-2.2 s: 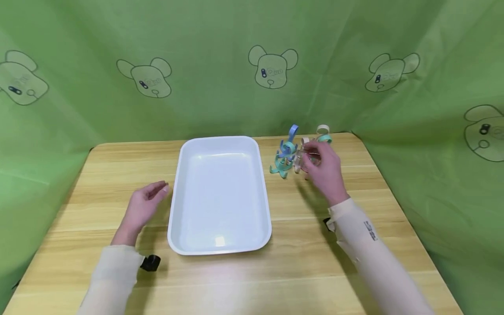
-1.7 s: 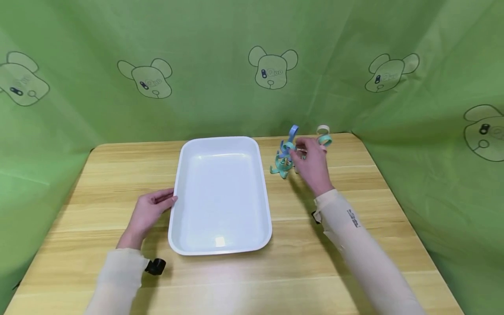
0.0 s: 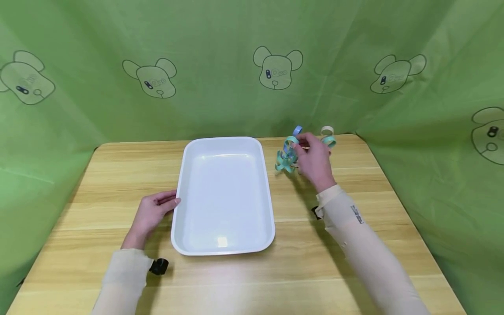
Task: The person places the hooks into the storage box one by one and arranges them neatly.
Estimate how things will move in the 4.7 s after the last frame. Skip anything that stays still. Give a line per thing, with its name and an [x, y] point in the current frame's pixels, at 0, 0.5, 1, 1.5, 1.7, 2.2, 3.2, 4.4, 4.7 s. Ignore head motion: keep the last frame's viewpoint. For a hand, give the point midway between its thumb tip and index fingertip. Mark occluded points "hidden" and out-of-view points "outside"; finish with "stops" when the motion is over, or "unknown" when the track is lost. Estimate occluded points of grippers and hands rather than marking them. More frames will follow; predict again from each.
mint green plastic claw hook: [287, 156] [282, 144] [257, 144] [237, 146] [230, 147] [220, 154] [213, 164] stops
right hand: [306, 142] [301, 127] [274, 127] [247, 128] [239, 130] [228, 137] [223, 148] [246, 128] [258, 125]

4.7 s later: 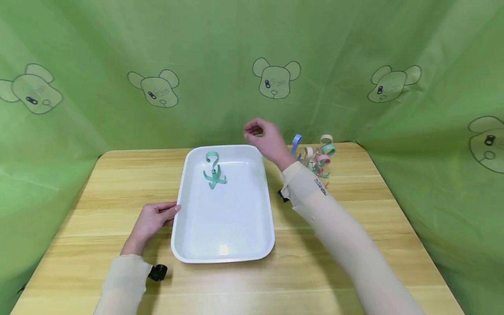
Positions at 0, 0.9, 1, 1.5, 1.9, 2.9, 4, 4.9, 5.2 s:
right hand: [257, 133] [301, 140] [306, 140] [328, 144] [336, 148] [338, 157] [340, 161] [342, 161] [342, 156]

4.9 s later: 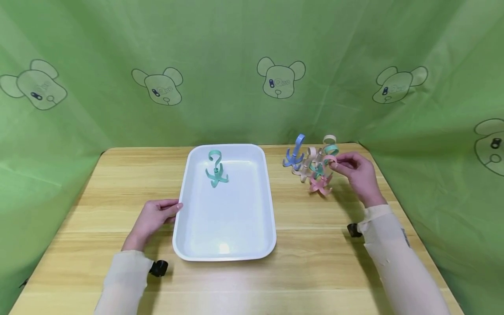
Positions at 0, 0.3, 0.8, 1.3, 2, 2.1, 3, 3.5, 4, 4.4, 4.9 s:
pink plastic claw hook: [324, 176] [325, 173] [322, 168] [309, 160] [274, 148] [268, 148] [246, 156] [243, 164] [244, 167] stops
right hand: [345, 161] [346, 156] [342, 151] [330, 141] [292, 132] [285, 132] [262, 143] [260, 152] [260, 156] [260, 156] [271, 148]

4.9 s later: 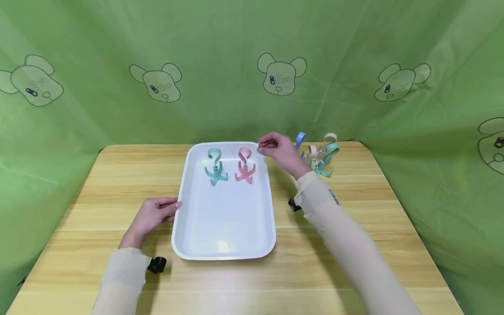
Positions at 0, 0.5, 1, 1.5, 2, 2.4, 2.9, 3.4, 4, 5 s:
right hand: [271, 147] [291, 137] [314, 134] [325, 142] [327, 146] [326, 149] [323, 151] [324, 152] [326, 151] [331, 142]

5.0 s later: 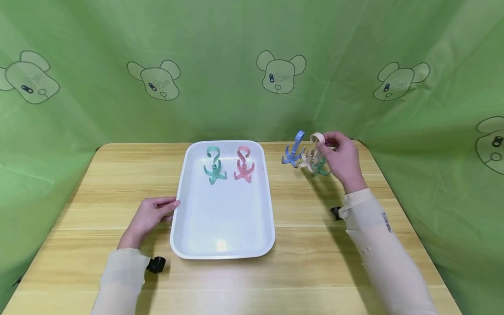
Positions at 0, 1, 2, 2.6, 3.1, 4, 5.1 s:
beige plastic claw hook: [313, 153] [282, 152] [227, 168] [213, 179] [211, 186] [211, 192] [212, 193]
right hand: [330, 141] [299, 138] [241, 151] [227, 162] [224, 173] [224, 179] [237, 165]

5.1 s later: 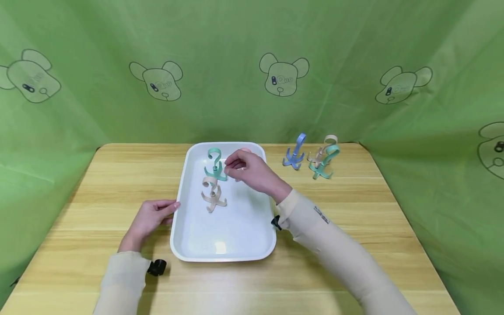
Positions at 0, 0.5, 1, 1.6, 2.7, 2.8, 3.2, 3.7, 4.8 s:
right hand: [239, 167] [258, 157] [283, 149] [307, 145] [350, 144] [350, 145] [351, 146] [349, 149] [348, 152]

